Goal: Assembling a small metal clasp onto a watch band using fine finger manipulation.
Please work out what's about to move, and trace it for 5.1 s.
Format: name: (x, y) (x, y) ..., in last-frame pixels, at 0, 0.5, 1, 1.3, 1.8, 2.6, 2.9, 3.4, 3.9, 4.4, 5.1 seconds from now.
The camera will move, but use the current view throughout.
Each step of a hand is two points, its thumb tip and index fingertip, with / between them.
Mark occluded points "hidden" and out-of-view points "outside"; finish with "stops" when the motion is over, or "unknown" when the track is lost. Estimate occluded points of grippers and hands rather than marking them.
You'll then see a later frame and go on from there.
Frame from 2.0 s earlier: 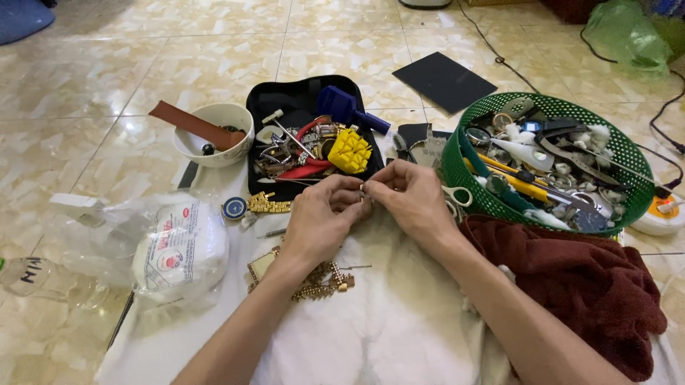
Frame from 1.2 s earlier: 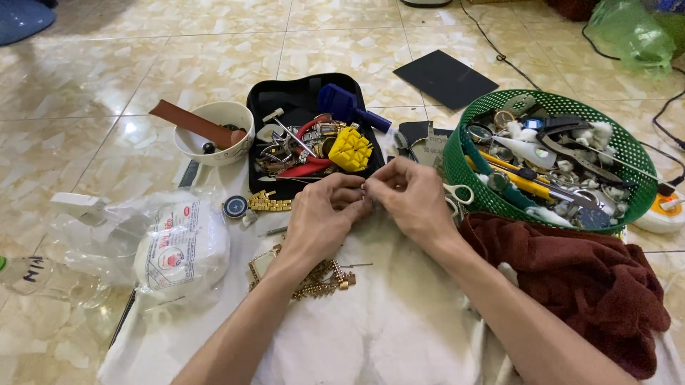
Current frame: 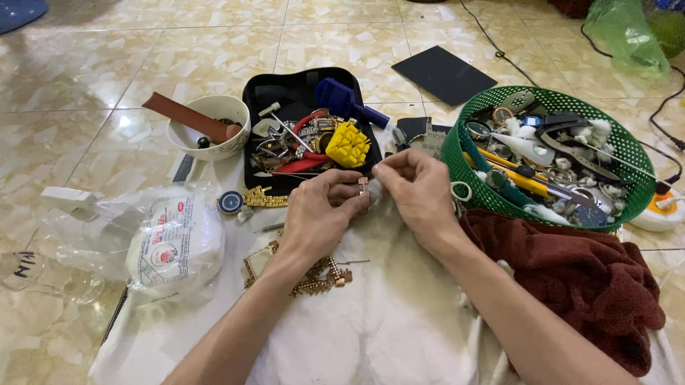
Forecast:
right hand: (378, 172)/(375, 168) (369, 177)/(370, 175) (372, 179)/(368, 175) (373, 174)/(374, 173) (375, 173)/(380, 173) (368, 183)/(370, 179) stops

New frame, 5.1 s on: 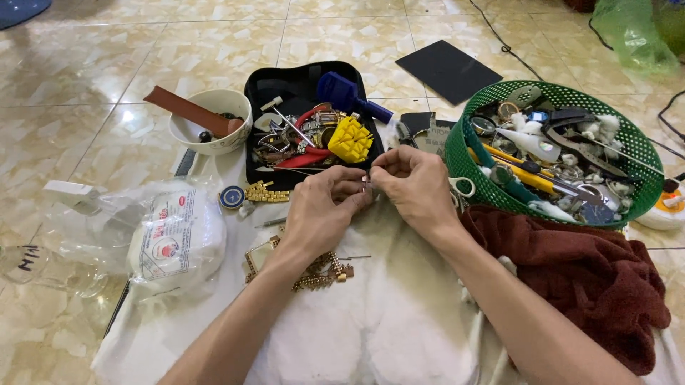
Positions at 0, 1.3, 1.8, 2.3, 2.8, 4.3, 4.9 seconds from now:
right hand: (371, 174)/(372, 170) (385, 178)/(382, 172) (387, 173)/(384, 168) (370, 177)/(376, 171) (375, 177)/(380, 170) (374, 172)/(374, 168) (375, 178)/(375, 173)

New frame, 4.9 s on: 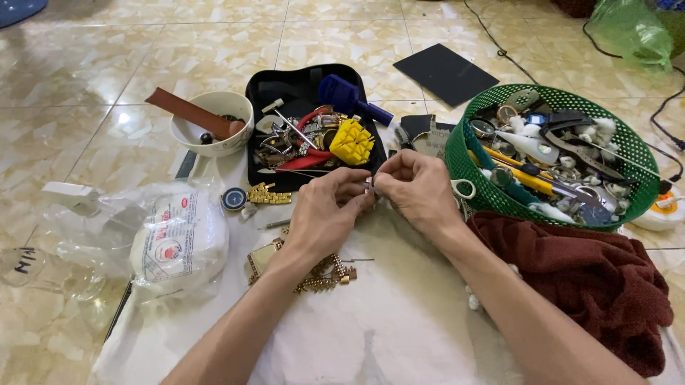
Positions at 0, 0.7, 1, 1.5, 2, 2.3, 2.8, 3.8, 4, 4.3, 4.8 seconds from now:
right hand: (376, 182)/(377, 176) (378, 183)/(377, 178) (381, 178)/(378, 172) (382, 177)/(381, 173) (380, 174)/(381, 171) (379, 178)/(379, 174) (372, 182)/(375, 176) (384, 165)/(381, 163) (374, 173)/(371, 168) stops

